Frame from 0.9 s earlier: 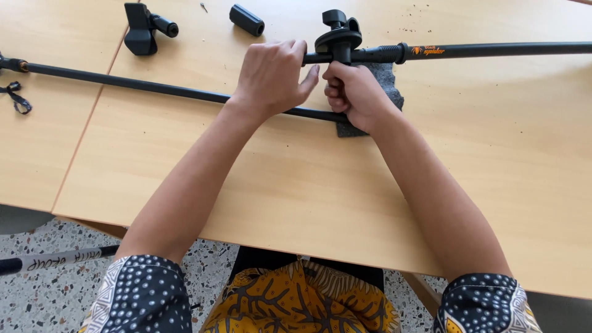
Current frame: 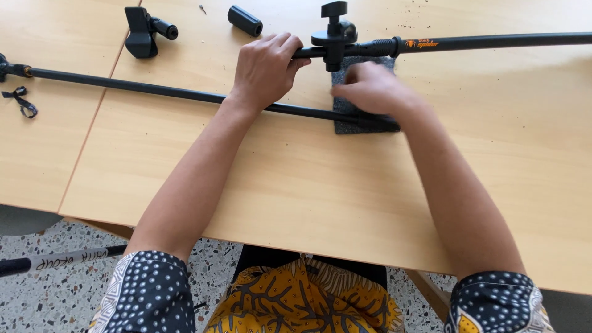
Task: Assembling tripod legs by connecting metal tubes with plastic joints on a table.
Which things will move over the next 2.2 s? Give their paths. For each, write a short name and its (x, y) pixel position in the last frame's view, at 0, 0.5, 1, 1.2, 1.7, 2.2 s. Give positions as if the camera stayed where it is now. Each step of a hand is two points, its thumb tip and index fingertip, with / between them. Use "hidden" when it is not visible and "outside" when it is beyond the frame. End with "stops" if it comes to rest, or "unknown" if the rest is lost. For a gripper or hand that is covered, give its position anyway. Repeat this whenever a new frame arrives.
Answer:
black stand tube with clamp joint and orange logo: (422, 44) (421, 43) (421, 42) (425, 45) (425, 45) (406, 39)
dark grey cloth: (359, 104) (361, 96) (485, 18) (343, 14) (342, 21) (422, 18)
left hand: (310, 57)/(295, 52) (306, 56)/(290, 52) (306, 56)/(294, 50) (309, 60)/(298, 54) (310, 60)/(299, 53) (292, 52)/(281, 43)
right hand: (333, 91)/(345, 96) (371, 97)/(390, 80) (514, 24)/(532, 15) (367, 41)/(363, 8) (371, 42)/(373, 26) (434, 42)/(432, 30)

